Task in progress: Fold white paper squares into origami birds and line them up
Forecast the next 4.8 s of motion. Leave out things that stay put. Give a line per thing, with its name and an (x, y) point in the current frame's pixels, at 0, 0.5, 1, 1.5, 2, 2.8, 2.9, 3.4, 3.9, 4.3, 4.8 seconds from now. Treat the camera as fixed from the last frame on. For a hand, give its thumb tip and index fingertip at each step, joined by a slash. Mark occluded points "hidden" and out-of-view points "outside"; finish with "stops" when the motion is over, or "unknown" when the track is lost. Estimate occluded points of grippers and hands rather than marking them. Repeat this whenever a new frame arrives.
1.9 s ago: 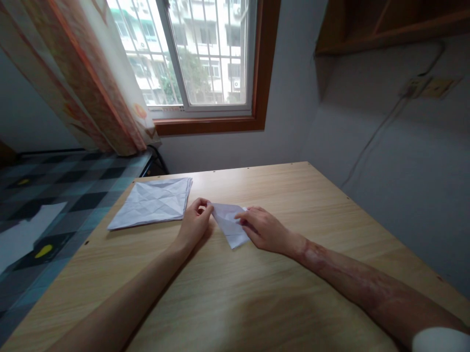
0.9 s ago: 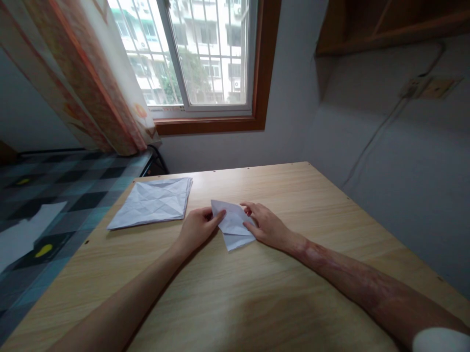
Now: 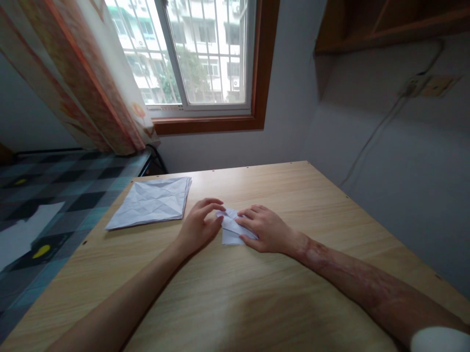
white origami paper bird: (233, 226) (239, 224) (240, 225) (240, 226) (239, 226) (239, 217) (242, 216) (240, 218) (241, 221) (237, 220) (237, 220)
left hand: (222, 217)/(225, 214) (232, 227)/(233, 228) (231, 225)/(235, 225) (231, 225)/(234, 226) (229, 231)/(237, 227) (230, 215)/(233, 221) (232, 216)/(234, 219) (227, 220)/(229, 213) (227, 222)/(233, 222) (225, 223)/(229, 224) (228, 228)/(231, 229)
right hand: (241, 238)/(236, 226) (243, 228)/(245, 229) (242, 227)/(243, 222) (242, 226)/(236, 221) (242, 230)/(237, 227) (245, 212)/(243, 210) (246, 211)/(243, 204) (251, 212)/(250, 210) (248, 213)/(254, 218) (244, 228)/(240, 226) (240, 241)/(231, 224)

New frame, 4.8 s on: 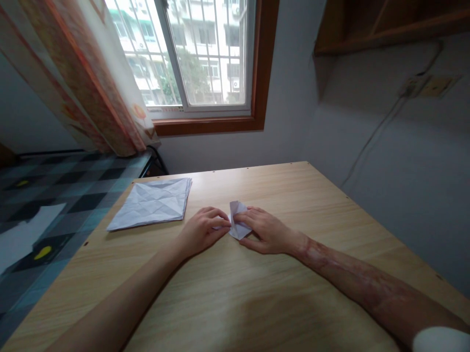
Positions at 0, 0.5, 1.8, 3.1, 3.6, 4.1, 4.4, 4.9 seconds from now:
left hand: (229, 229)/(232, 229) (236, 231)/(238, 229) (234, 219)/(223, 222) (224, 214)/(223, 214) (231, 225)/(231, 228) (227, 223)/(226, 222) (229, 228)/(234, 225) (229, 228)/(230, 230)
right hand: (241, 242)/(232, 225) (240, 233)/(239, 227) (243, 234)/(235, 229) (246, 219)/(242, 213) (245, 223)/(240, 221) (248, 219)/(241, 211) (247, 219)/(242, 220) (243, 226)/(246, 228)

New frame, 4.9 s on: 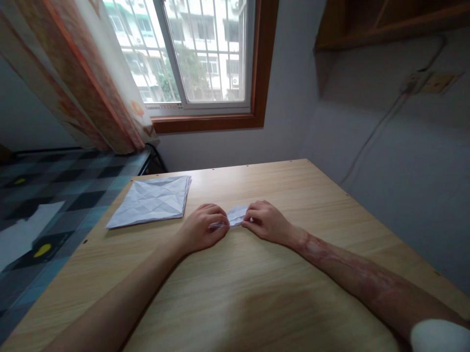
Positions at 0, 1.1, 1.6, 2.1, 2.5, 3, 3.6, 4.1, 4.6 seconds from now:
left hand: (228, 226)/(230, 228) (232, 221)/(238, 221) (232, 228)/(241, 226) (232, 223)/(237, 225) (232, 222)/(235, 224) (226, 210)/(222, 198) (238, 217)/(234, 216) (239, 216)/(236, 213) (237, 215)/(238, 214)
right hand: (242, 224)/(246, 225) (246, 217)/(241, 213) (243, 227)/(238, 225) (242, 218)/(243, 222) (242, 220)/(244, 223) (242, 212)/(240, 209) (240, 216)/(245, 210) stops

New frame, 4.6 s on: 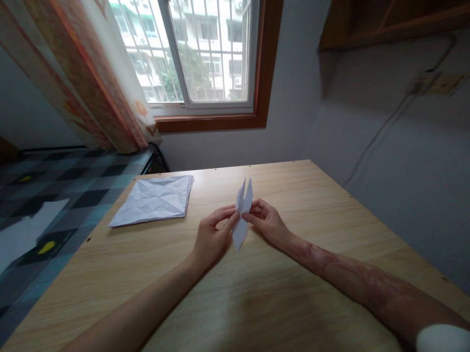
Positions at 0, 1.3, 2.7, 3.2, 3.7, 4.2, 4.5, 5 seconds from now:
white origami paper bird: (242, 214) (244, 221) (242, 223) (242, 223) (242, 226) (245, 229) (243, 227) (243, 225)

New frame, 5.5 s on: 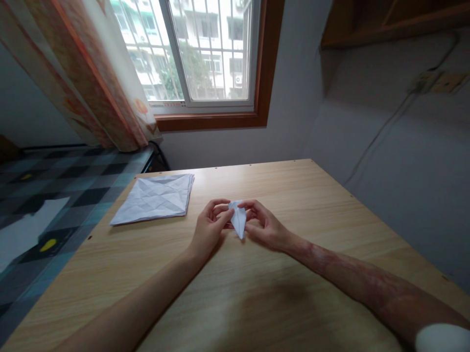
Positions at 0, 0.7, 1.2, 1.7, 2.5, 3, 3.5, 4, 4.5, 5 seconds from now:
white origami paper bird: (238, 218) (236, 219) (239, 222) (246, 218) (236, 211) (243, 211) (248, 217) (248, 216) (243, 212) (245, 209)
left hand: (236, 210)/(230, 205) (234, 209)/(229, 205) (235, 210)/(232, 207) (243, 217)/(236, 213) (231, 207)/(228, 205) (235, 209)/(233, 206) (246, 220)/(242, 217) (245, 218)/(242, 222) (241, 214)/(237, 219) (240, 214)/(239, 213)
right hand: (242, 227)/(239, 210) (239, 241)/(238, 210) (239, 225)/(242, 215) (248, 211)/(246, 207) (240, 240)/(241, 202) (247, 216)/(247, 200) (245, 214)/(244, 216) (256, 201)/(256, 207) (253, 204)/(253, 206) (243, 217)/(240, 218)

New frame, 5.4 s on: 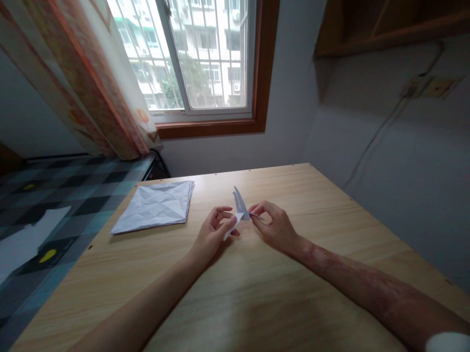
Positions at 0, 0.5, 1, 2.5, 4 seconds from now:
white origami paper bird: (241, 212) (273, 179) (286, 180) stops
creased white paper square: (156, 205) (156, 205) (156, 205) (164, 200) (240, 219)
left hand: (237, 219)/(232, 212) (228, 212)/(224, 210) (237, 222)/(234, 220) (170, 217)/(165, 217) (222, 235)/(213, 239)
right hand: (252, 216)/(254, 219) (281, 188)/(283, 190) (288, 191)/(287, 181) (266, 212)/(259, 202) (265, 214)/(271, 223)

